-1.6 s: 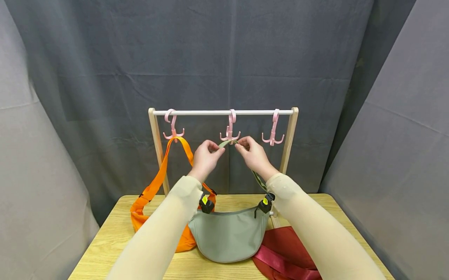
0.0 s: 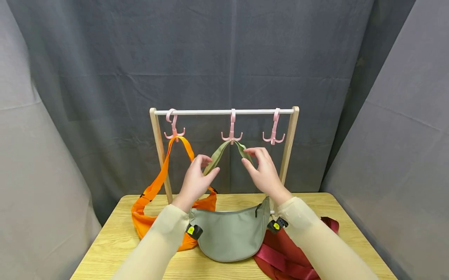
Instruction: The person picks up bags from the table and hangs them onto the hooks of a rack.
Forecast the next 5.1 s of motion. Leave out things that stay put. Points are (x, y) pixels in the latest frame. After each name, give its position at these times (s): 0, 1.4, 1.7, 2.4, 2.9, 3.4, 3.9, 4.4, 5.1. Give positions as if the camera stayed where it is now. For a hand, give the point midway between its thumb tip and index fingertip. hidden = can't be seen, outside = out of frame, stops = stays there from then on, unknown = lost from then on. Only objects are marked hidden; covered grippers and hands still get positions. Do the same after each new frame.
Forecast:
left hand: (222, 164) (226, 189) (226, 194) (229, 205) (231, 213) (230, 221) (231, 227) (233, 233) (237, 236)
right hand: (249, 156) (256, 182) (257, 189) (259, 203) (258, 214) (256, 222) (256, 228) (256, 232) (266, 235)

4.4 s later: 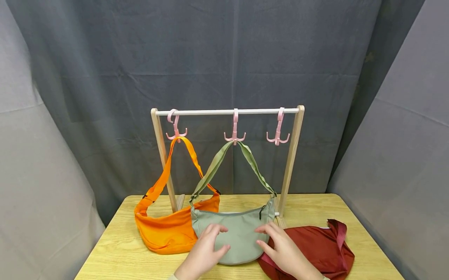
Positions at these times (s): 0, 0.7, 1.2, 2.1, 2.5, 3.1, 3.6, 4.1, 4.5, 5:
left hand: (236, 235) (241, 239) (252, 243) (267, 255) (267, 257) (269, 260) (269, 261) stops
right hand: (260, 235) (270, 238) (283, 243) (292, 263) (294, 265) (294, 267) (294, 268) (296, 266) (297, 265) (298, 260)

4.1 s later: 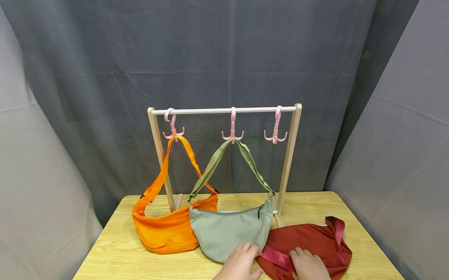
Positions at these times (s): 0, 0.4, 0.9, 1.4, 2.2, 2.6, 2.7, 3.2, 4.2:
left hand: (267, 260) (267, 261) (268, 262) (268, 262) (266, 262) (265, 259) (266, 257) (271, 249) (273, 250)
right hand: (295, 264) (295, 263) (296, 258) (293, 250) (290, 240) (287, 241) (286, 242) (282, 246) (275, 252)

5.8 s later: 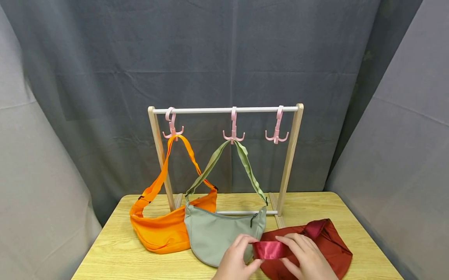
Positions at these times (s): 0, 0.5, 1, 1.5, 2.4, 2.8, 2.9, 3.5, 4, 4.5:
left hand: (265, 247) (265, 245) (263, 243) (267, 236) (270, 229) (269, 227) (269, 226) (269, 223) (268, 221) (268, 216)
right hand: (282, 245) (288, 242) (291, 242) (295, 235) (298, 225) (299, 221) (299, 221) (300, 215) (299, 213) (300, 208)

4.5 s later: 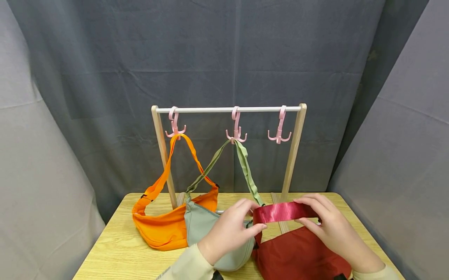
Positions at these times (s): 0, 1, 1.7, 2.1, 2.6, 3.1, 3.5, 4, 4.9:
dark red shoulder bag: (298, 254) (294, 255) (290, 255) (290, 255) (291, 254) (290, 255) (289, 254) (283, 252) (273, 249)
left hand: (269, 216) (266, 206) (263, 198) (261, 195) (261, 190) (261, 183) (261, 178) (260, 170) (260, 158)
right hand: (301, 209) (298, 197) (296, 191) (295, 190) (294, 185) (296, 179) (297, 175) (295, 167) (294, 154)

